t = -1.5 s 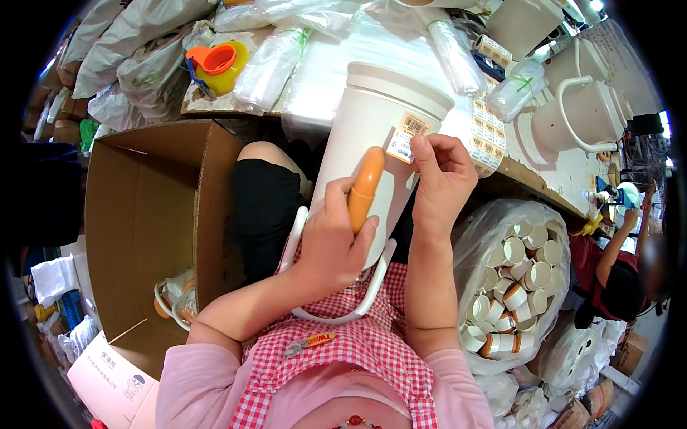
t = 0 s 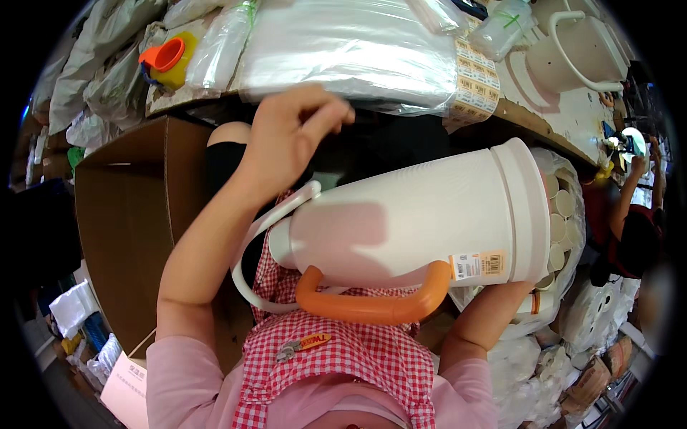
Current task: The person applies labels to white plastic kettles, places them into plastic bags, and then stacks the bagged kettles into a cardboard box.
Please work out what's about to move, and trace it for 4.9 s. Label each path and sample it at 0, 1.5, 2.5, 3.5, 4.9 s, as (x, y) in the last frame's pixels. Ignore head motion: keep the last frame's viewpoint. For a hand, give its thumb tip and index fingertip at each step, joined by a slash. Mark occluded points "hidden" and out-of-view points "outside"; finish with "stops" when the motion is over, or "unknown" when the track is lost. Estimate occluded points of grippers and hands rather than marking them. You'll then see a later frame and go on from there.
white kettle with orange handle: (413, 223) (401, 213) (389, 201) (335, 136) hidden
clear plastic bag: (349, 54) (390, 29) (421, 61) (296, 125) hidden
left hand: (344, 108)/(340, 120) (383, 62)/(385, 77) (345, 54)/(327, 67) (299, 295)/(294, 291) (179, 184)/(183, 187)
right hand: (514, 189)/(523, 154) (399, 91)/(403, 85) (474, 102)/(473, 104) (388, 178)/(371, 172) (374, 25)/(380, 18)

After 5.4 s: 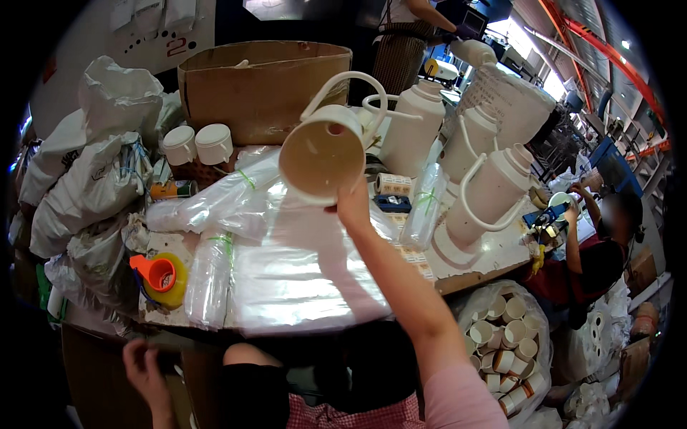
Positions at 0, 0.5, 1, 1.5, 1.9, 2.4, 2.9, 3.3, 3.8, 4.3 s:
white kettle shell: (324, 150) (301, 271) outside (579, 289) (536, 226) (529, 209) (526, 190) (538, 179) stops
left hand: (150, 352)/(143, 342) (222, 348)/(210, 317) outside (393, 386)/(408, 362) (405, 366)/(413, 354) (387, 365)/(393, 364) (393, 363)/(398, 359) (393, 363)/(397, 361) (377, 384)/(381, 378) (374, 370)/(351, 350)
right hand: (341, 181)/(339, 168) (374, 375)/(399, 304) (504, 340)/(494, 356) (635, 306)/(627, 309) (580, 187)/(582, 198) (501, 240)/(529, 235) (486, 224)/(505, 221) (473, 257)/(486, 246) (368, 335)/(393, 306) (375, 374)/(403, 344)

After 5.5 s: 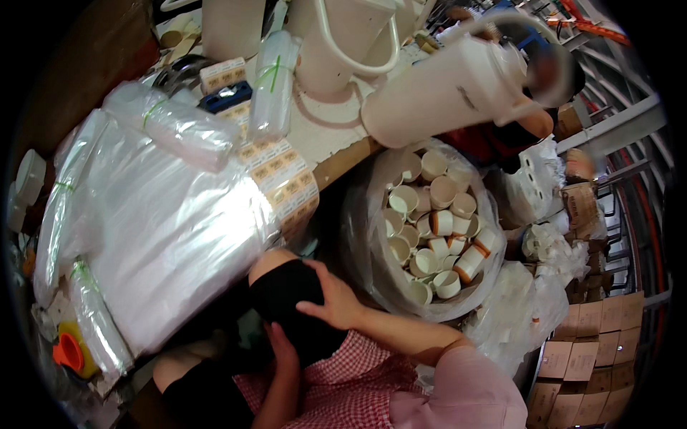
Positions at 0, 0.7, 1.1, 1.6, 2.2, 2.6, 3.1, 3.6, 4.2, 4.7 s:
white kettle with orange handle: (445, 94) (413, 74) (435, 91) (383, 232) (277, 303) (278, 316) (324, 322) (313, 330) (179, 300) (204, 340)
white and orange kettle cap: hidden hidden hidden hidden hidden hidden hidden (391, 266) (297, 379) (307, 405)
left hand: (267, 322)/(273, 310) (280, 339)/(278, 334) (250, 337)/(250, 330) (235, 329)/(250, 309) (223, 369)/(214, 312) (272, 398)/(248, 371) (303, 391)/(273, 373) (289, 404)/(276, 390) outside (221, 421)/(196, 410)
right hand: (300, 305)/(310, 260) (488, 43)/(498, 51) (513, 67)/(507, 74) (361, 336)/(387, 327) (339, 421)/(327, 419) (404, 240)/(413, 226) (369, 274)/(375, 261) (382, 269)/(390, 260) (310, 372)/(280, 342) (351, 291)/(341, 263)

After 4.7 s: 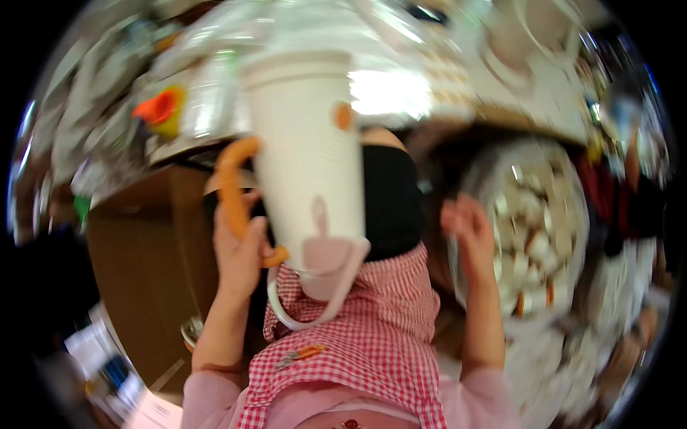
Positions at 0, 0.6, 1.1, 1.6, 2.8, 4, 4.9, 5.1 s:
white kettle with orange handle: (309, 166) (343, 166) (343, 166) (343, 166) (314, 174) (350, 173) (418, 229) (419, 215)
barcode label: hidden hidden (485, 196) (483, 232) (391, 165) (384, 121) (415, 199) (415, 199)
clear plastic bag: hidden hidden hidden hidden (338, 64) (338, 64) (343, 96) (340, 87)
strip of barcode labels: (451, 86) (453, 154) (460, 136) (458, 103) stops
left hand: (262, 221)/(252, 199) (407, 202)/(413, 174) (453, 175)/(456, 166) (448, 225)/(454, 224) (329, 241)/(307, 218) (346, 236)/(333, 213) (348, 114)/(341, 118) (339, 93)/(338, 101)
right hand: (455, 220)/(460, 199) (448, 189)/(451, 176) (459, 180)/(462, 174) (487, 187)/(485, 185) (407, 153)/(411, 150) (352, 112)/(367, 118) (516, 167)/(484, 142) (495, 129)/(457, 109)

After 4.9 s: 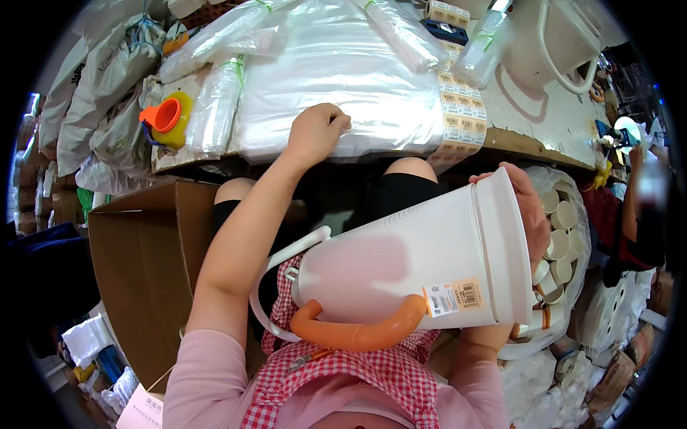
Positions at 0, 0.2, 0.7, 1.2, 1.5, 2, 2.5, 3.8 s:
white kettle with orange handle: (416, 263) (419, 249) (424, 252) (424, 252) (403, 236) (234, 181) (180, 293) hidden
clear plastic bag: (343, 97) (340, 87) (314, 83) (390, 95) (377, 193) (276, 95) (200, 269) hidden
left hand: (347, 122)/(340, 126) (338, 100)/(336, 107) (318, 97)/(332, 125) (365, 106)/(360, 109) (290, 290)/(282, 285) (315, 330)/(309, 326) (161, 298)/(163, 285) (270, 200)/(268, 179)
right hand: (528, 204)/(493, 164) (508, 153)/(467, 127) (411, 142)/(412, 129) (531, 167)/(528, 176) (441, 249)/(440, 226) (310, 266)/(309, 224) (250, 303)/(243, 287) (407, 197)/(412, 191)

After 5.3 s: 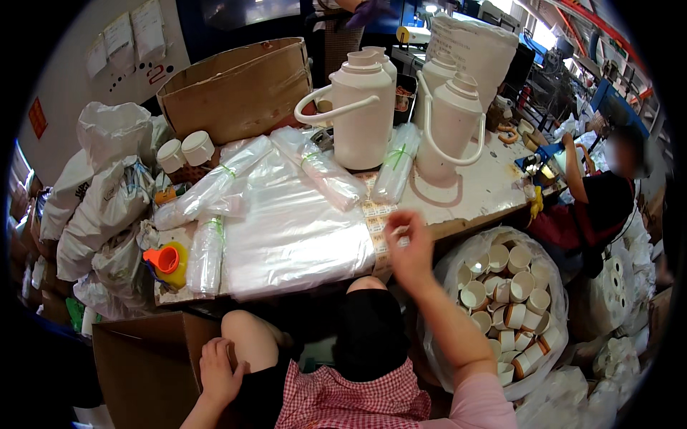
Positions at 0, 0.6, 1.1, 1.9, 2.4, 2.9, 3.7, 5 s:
white kettle shell: (361, 114) (358, 115) (427, 160) (531, 156) (502, 162) (493, 166) (493, 166) hidden
right hand: (388, 231)/(392, 218) (334, 127)/(333, 113) (513, 113)/(512, 118) (557, 117)/(561, 126) (525, 130)/(536, 129) (395, 300)/(399, 279) (378, 349)/(373, 330) (219, 108)/(219, 106)

